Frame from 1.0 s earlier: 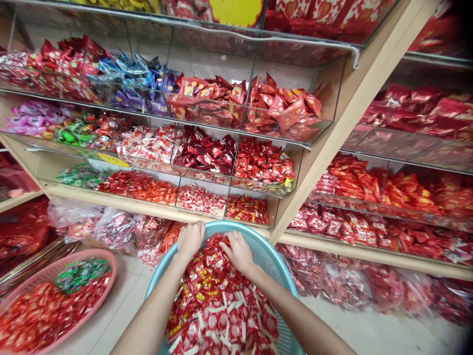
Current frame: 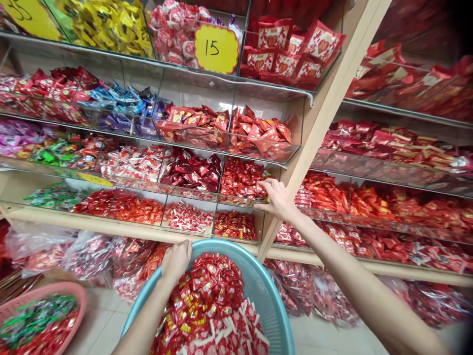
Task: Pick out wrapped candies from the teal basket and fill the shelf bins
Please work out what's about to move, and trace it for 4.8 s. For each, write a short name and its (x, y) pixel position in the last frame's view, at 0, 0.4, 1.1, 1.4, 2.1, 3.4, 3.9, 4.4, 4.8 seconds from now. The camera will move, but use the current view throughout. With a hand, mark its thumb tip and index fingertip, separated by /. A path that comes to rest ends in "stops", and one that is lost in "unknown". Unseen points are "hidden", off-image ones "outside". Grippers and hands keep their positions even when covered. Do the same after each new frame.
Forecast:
handful of red wrapped candies: (267, 195) (259, 187) hidden hidden hidden hidden hidden hidden hidden
handful of red wrapped candies: hidden hidden hidden hidden hidden (227, 234) (212, 254) (207, 263) (220, 257)
right hand: (256, 202)/(256, 182) (252, 192)/(252, 177) (245, 190)/(242, 173) (242, 190)/(241, 173) (244, 189)/(242, 179) (220, 234)/(221, 233) (204, 255)/(204, 258) (204, 267)/(199, 265) (213, 259)/(211, 255)

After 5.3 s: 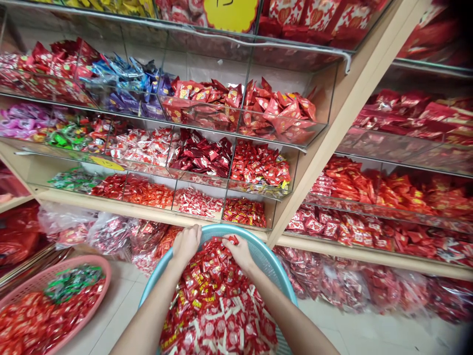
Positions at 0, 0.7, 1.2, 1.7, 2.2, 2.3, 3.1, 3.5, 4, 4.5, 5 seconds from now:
teal plastic basket: (218, 308) (217, 308) (217, 308) (218, 308) (217, 308) (217, 308) (218, 308) (218, 308) (216, 307) (215, 308) (216, 297)
handful of red wrapped candies: (232, 240) (238, 237) (226, 240) (223, 239) (221, 237) (221, 237) (215, 240) (218, 240) (238, 233) (224, 237) (231, 219)
right hand: (224, 239)/(224, 238) (230, 235)/(230, 236) (216, 241)/(219, 241) (215, 238)/(217, 240) (216, 235)/(217, 237) (216, 236)/(216, 238) (211, 240)/(215, 239) (213, 240)/(220, 238) (235, 232)/(233, 235) (219, 240)/(218, 240) (226, 220)/(224, 216)

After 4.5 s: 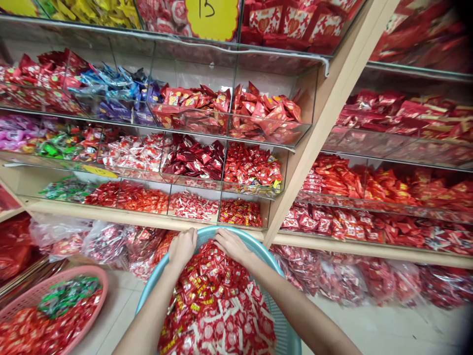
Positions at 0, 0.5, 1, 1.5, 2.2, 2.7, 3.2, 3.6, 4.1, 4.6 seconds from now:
teal plastic basket: (214, 311) (215, 300) (215, 293) (214, 294) (214, 298) (214, 293) (215, 290) (215, 289) (215, 292) (215, 301)
handful of red wrapped candies: (220, 240) (225, 221) (247, 159) hidden hidden hidden hidden hidden hidden hidden
handful of red wrapped candies: hidden hidden hidden hidden hidden hidden hidden hidden (244, 155) (253, 161)
right hand: (215, 243)/(214, 243) (220, 223)/(219, 218) (238, 166)/(243, 151) (224, 172)/(225, 153) (226, 170)/(228, 153) (227, 170)/(228, 154) (230, 158)/(232, 148) (236, 144)/(239, 142) (246, 140)/(248, 140) (254, 150)/(256, 152)

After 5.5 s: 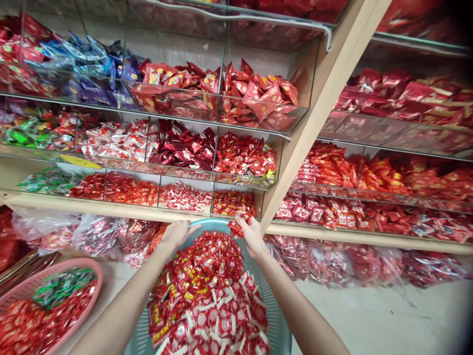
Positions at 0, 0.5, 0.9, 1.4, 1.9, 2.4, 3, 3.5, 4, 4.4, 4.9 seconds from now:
handful of red wrapped candies: (239, 226) (227, 229) (216, 235) (222, 229) (229, 232) (226, 239) (228, 230) (234, 231) (219, 231) (222, 224) (219, 238)
left hand: (202, 226)/(190, 231) (201, 231)/(190, 237) (201, 230)/(189, 235) (201, 230)/(190, 234) (202, 229)/(197, 223) (219, 234)/(226, 227) (211, 229)/(215, 230) (204, 232)/(205, 241) (192, 220)/(192, 217) (192, 224)/(192, 229) (193, 224)/(192, 229)
right hand: (237, 216)/(237, 214) (223, 229)/(221, 226) (213, 235)/(210, 227) (218, 228)/(216, 224) (227, 223)/(226, 222) (223, 230)/(221, 229) (222, 230)/(221, 226) (226, 233)/(228, 232) (217, 236)/(217, 230) (215, 228)/(215, 227) (214, 248)/(216, 247)

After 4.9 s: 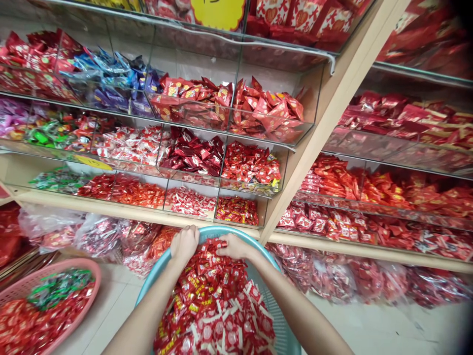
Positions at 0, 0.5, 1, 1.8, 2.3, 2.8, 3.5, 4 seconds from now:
handful of red wrapped candies: (222, 244) (230, 235) (214, 232) (219, 228) (221, 225) (213, 235) (210, 238) (235, 233)
right hand: (218, 253)/(219, 252) (222, 239)/(223, 237) (211, 232)/(207, 227) (215, 228)/(214, 221) (218, 222)/(218, 216) (209, 236)/(204, 230) (208, 237)/(202, 227) (232, 235)/(230, 227)

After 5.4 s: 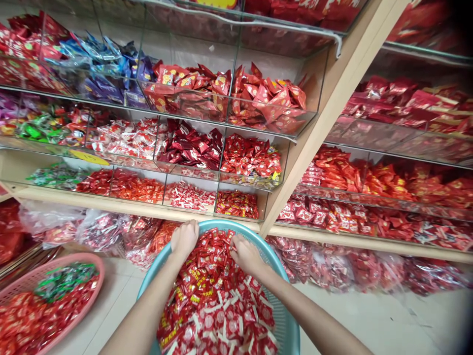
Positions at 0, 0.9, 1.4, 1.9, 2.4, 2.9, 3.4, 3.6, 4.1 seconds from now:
teal plastic basket: (216, 304) (214, 291) stops
handful of red wrapped candies: (234, 248) (251, 187) (274, 162) hidden hidden hidden hidden hidden hidden
right hand: (237, 252)/(232, 248) (239, 186)/(243, 173) (269, 168)/(270, 161) (258, 176)/(267, 163) (256, 172)/(255, 158) (246, 170)/(247, 156) (226, 172)/(240, 153) (229, 171)/(239, 152) (236, 167)/(238, 152)

